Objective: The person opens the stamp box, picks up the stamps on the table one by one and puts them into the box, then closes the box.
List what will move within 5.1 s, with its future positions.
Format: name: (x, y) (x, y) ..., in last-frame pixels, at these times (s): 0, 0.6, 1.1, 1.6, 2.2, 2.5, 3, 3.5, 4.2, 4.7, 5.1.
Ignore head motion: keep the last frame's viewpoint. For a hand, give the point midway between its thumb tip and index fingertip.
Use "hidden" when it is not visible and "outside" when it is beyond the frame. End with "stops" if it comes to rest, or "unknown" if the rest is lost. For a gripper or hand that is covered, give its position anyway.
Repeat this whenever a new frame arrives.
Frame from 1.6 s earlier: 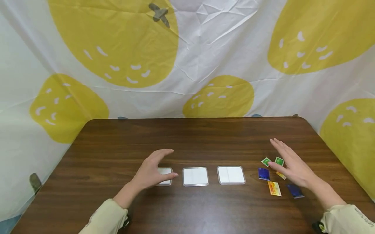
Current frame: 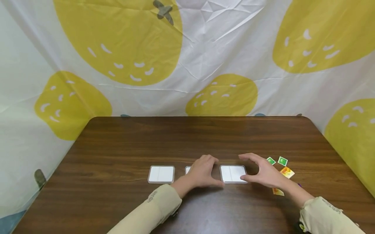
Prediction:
clear plastic box lid: (234, 174) (234, 173) (235, 174) (235, 173) (237, 168) (237, 157) (233, 149) stops
left hand: (221, 170) (223, 171) (222, 171) (222, 171) (222, 170) (222, 170) (222, 170) (222, 170) (212, 166) (192, 171) (190, 173)
right hand: (238, 164) (237, 170) (236, 171) (236, 171) (239, 164) (239, 155) (235, 148) (234, 148) (232, 145) (222, 152) (212, 163)

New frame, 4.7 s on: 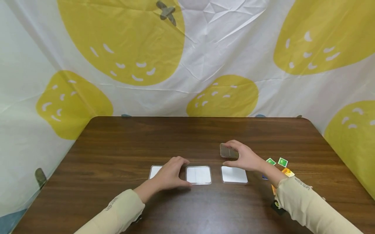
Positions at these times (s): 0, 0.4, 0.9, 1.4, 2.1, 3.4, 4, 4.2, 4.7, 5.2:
clear plastic box lid: (199, 175) (199, 175) (199, 175) (198, 175) (199, 175) (200, 151) stops
right hand: (222, 152) (213, 164) (208, 170) (206, 172) (205, 172) (206, 149) (205, 148) (205, 148) (206, 147) (201, 152)

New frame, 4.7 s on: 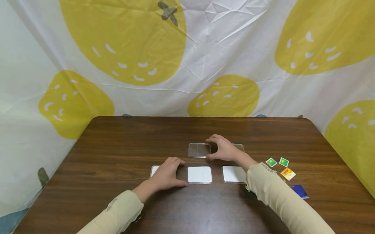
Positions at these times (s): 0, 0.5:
left hand: (188, 170) (171, 169)

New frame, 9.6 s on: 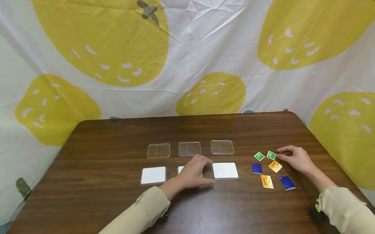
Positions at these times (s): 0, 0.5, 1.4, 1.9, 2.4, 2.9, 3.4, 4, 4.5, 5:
green stamp with white border: (271, 155) (271, 155) (271, 155) (271, 155) (271, 155) (271, 155) (271, 155) (270, 155) (271, 154) (262, 158)
right hand: (274, 151) (273, 152) (272, 153) (272, 153) (273, 153) (272, 154) (271, 154) (270, 154) (272, 153) (264, 156)

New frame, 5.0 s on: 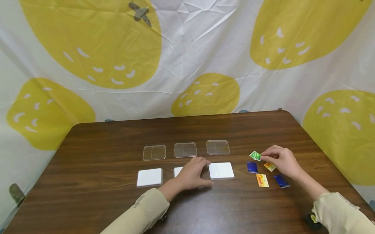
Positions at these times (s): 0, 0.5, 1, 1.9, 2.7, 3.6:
green stamp with white border: (257, 157) (237, 167) (228, 169) stops
right hand: (259, 155) (239, 164) (230, 165) (228, 165) (241, 153) (258, 152)

